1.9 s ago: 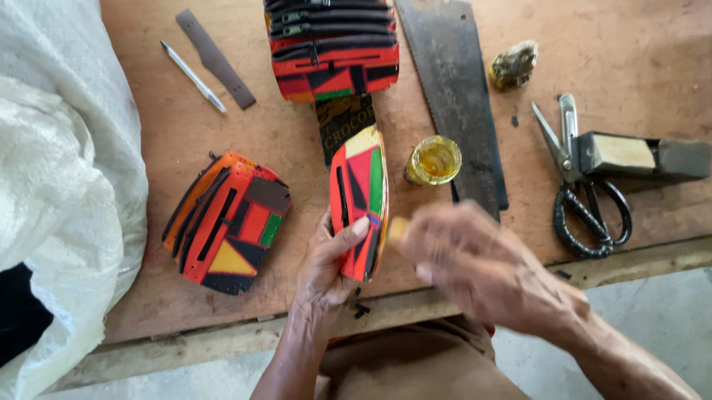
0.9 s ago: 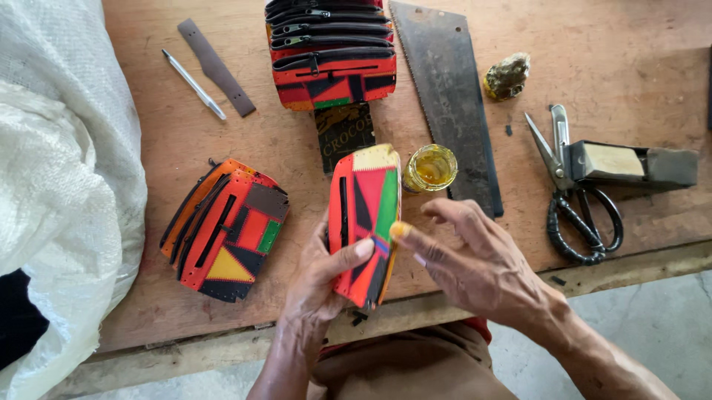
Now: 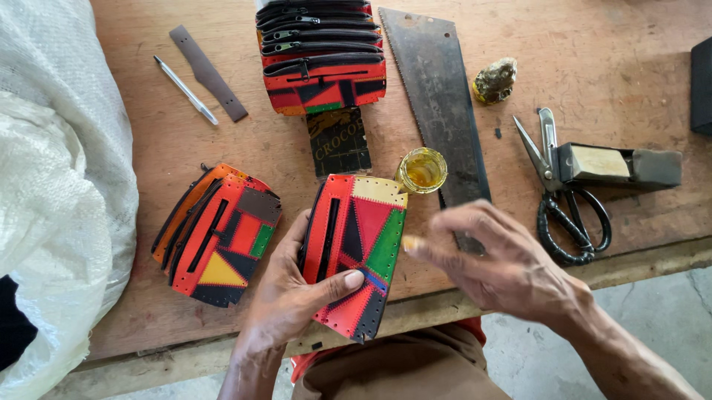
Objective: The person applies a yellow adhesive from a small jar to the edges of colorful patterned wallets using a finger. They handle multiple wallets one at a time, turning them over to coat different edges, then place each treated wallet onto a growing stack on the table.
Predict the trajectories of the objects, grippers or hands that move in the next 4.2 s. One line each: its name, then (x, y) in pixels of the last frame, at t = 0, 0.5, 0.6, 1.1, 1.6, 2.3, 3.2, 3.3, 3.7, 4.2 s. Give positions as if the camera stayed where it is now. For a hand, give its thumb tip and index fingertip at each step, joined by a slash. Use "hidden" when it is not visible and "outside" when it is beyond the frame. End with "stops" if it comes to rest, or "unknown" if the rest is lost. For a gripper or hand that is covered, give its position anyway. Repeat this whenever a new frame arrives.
red patchwork wallet with green triangle and cream corner: (354, 253) (352, 246) (354, 245) (355, 236) (346, 219) (337, 208) (311, 275) (318, 278) (335, 274) (353, 282)
left hand: (360, 274)/(337, 209) (359, 264)/(333, 204) (363, 266)/(339, 205) (364, 254)/(342, 201) (358, 237)/(333, 189) (349, 225)/(324, 183) (302, 275)/(297, 246) (324, 293)/(316, 255) (344, 313)/(341, 264) (356, 316)/(359, 269)
right hand: (428, 263)/(406, 240) (439, 282)/(400, 264) (441, 254)/(414, 219) (435, 276)/(404, 239) (432, 292)/(391, 280) (439, 282)/(390, 259) (434, 215)/(413, 176) (437, 214)/(412, 173) (491, 211)/(523, 132) (440, 314)/(417, 209)

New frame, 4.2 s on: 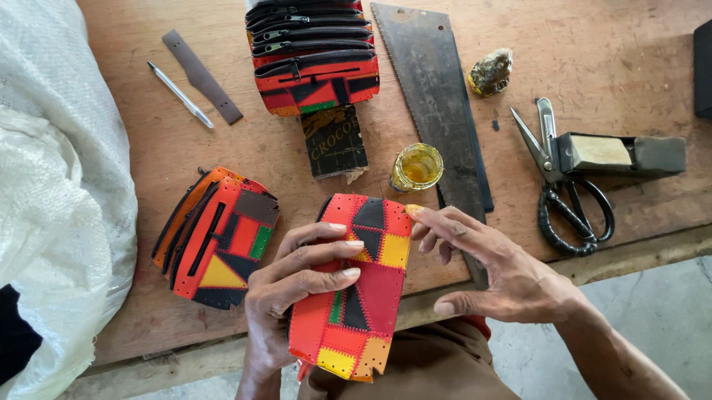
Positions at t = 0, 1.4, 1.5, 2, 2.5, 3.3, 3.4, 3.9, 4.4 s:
red patchwork wallet with green triangle and cream corner: (350, 284) (344, 255) (341, 247) (336, 230) (335, 225) (346, 273) (346, 275) (333, 279) (315, 264)
left hand: (355, 319)/(356, 272) (353, 282)/(348, 239) (353, 273)/(346, 233) (351, 251)/(340, 219) (354, 250)/(340, 214) (350, 318)/(348, 263) (350, 317)/(347, 266) (343, 293)/(338, 256) (314, 259)/(315, 234)
right hand: (439, 315)/(414, 209) (424, 307)/(399, 229) (420, 303)/(392, 240) (423, 300)/(398, 276) (424, 286)/(390, 253) (422, 279)/(415, 186) (424, 288)/(410, 196) (433, 289)/(404, 209) (498, 282)/(430, 235)

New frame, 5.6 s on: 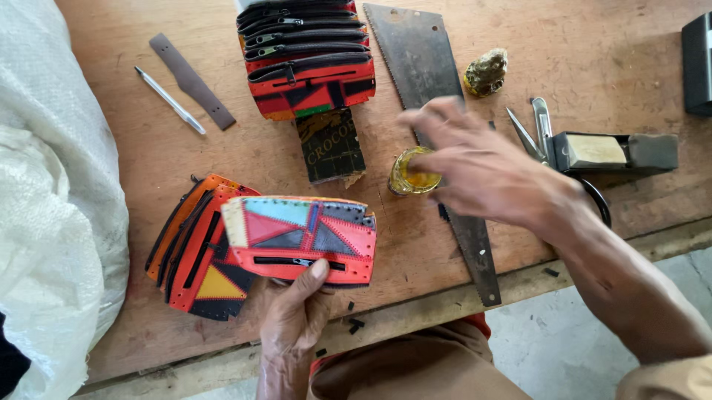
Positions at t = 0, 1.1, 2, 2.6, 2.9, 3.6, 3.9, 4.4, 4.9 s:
red patchwork wallet with green triangle and cream corner: (303, 240) (316, 236) (307, 247) (313, 242) (317, 235) (339, 224) (336, 221) (329, 212) (323, 224)
left hand: (318, 265)/(298, 228) (341, 260)/(323, 232) (329, 250)/(313, 227) (315, 268)/(306, 230) (322, 261)/(314, 225) (343, 243)/(344, 216) (340, 237)/(342, 214) (337, 229)/(329, 202) (328, 242)/(324, 213)
right hand: (431, 207)/(406, 167) (418, 250)/(412, 214) (497, 225)/(452, 150) (429, 210)/(400, 175) (448, 213)/(432, 175) (427, 288)/(406, 213) (414, 287)/(389, 241) (408, 251)/(384, 211) (433, 214)/(408, 179)

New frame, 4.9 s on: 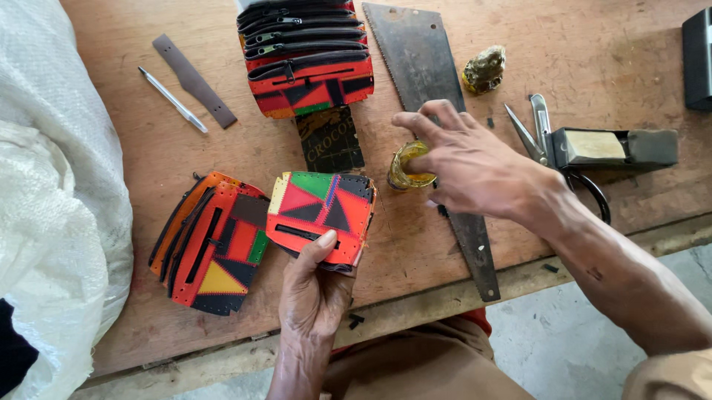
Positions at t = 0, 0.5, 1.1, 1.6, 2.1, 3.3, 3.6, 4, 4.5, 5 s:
red patchwork wallet with green triangle and cream corner: (320, 219) (318, 210) (327, 199) (325, 199) (328, 202) (311, 206) (314, 206) (309, 204) (306, 198) (302, 201)
left hand: (324, 237)/(321, 208) (324, 229)/(318, 206) (335, 216)/(329, 196) (336, 216)/(324, 196) (339, 219)/(327, 193) (334, 232)/(310, 201) (338, 231)/(316, 203) (338, 227)/(311, 201) stops
right hand: (430, 209)/(405, 174) (471, 208)/(473, 155) (393, 289)/(369, 227) (412, 246)/(390, 212) (408, 242)/(384, 210) (428, 226)/(395, 220) (442, 213)/(407, 194) (451, 221)/(397, 206) (435, 231)/(395, 217) (422, 257)/(385, 245)

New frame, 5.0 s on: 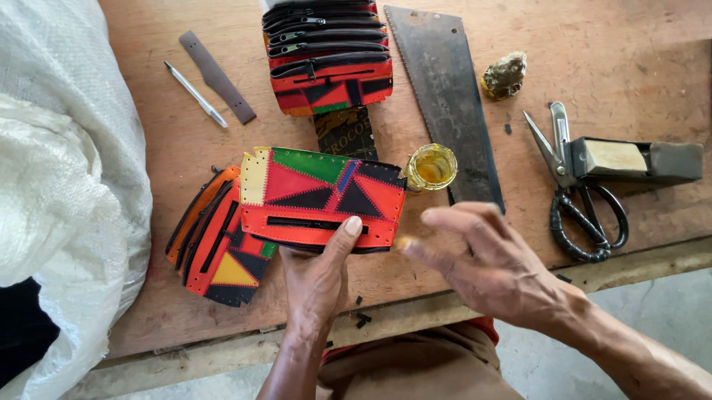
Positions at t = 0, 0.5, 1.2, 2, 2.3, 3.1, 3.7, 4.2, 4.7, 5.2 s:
red patchwork wallet with green triangle and cream corner: (322, 199) (323, 197) (301, 236) (294, 264) (295, 266) (286, 253) (276, 244) (255, 234) (359, 98) (349, 94)
left hand: (354, 223)/(330, 197) (356, 220)/(336, 197) (292, 227)/(321, 199) (317, 216)/(315, 235) (319, 216)/(316, 236) (304, 204)/(305, 223) (291, 194)/(293, 215) (278, 204)/(278, 195) (341, 80)/(347, 66) (342, 78)/(347, 67)
right hand: (438, 260)/(402, 245) (451, 266)/(403, 245) (456, 208)/(451, 171) (423, 327)/(397, 247) (422, 326)/(395, 247) (402, 313)/(385, 244) (404, 308)/(370, 285) (395, 314)/(370, 265) (403, 287)/(389, 245) (399, 287)/(386, 249)

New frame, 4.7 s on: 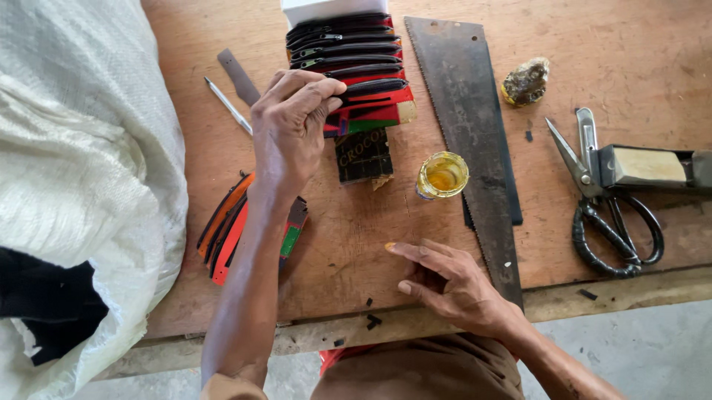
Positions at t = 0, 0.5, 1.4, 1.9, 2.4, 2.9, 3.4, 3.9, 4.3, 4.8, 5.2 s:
red patchwork wallet with green triangle and cream corner: (358, 110) (353, 105) (344, 111) (344, 111) (352, 109) (351, 115) (344, 114) stops
red patchwork wallet with yellow triangle and brown corner: (263, 236) (263, 236) (263, 236) (263, 236) (263, 236) (263, 236) (263, 236) (284, 251) (274, 263) (307, 299) (336, 279)
left hand: (339, 95)/(343, 82) (344, 92)/(348, 82) (260, 130)/(253, 115) (343, 149)/(333, 109) (333, 101)/(337, 88) (336, 106)/(337, 89) (267, 160)/(252, 132) (327, 254)/(279, 200) (318, 253)/(276, 222) (314, 264)/(301, 253) (386, 323)/(357, 231)
right hand: (403, 287)/(391, 246) (399, 287)/(387, 250) (400, 282)/(388, 251) (397, 280)/(385, 247) (400, 280)/(389, 249) (400, 280)/(389, 251) (401, 279)/(391, 248) (402, 287)/(390, 253) (401, 295)/(387, 257) (409, 301)/(395, 255) (449, 226)/(434, 181)

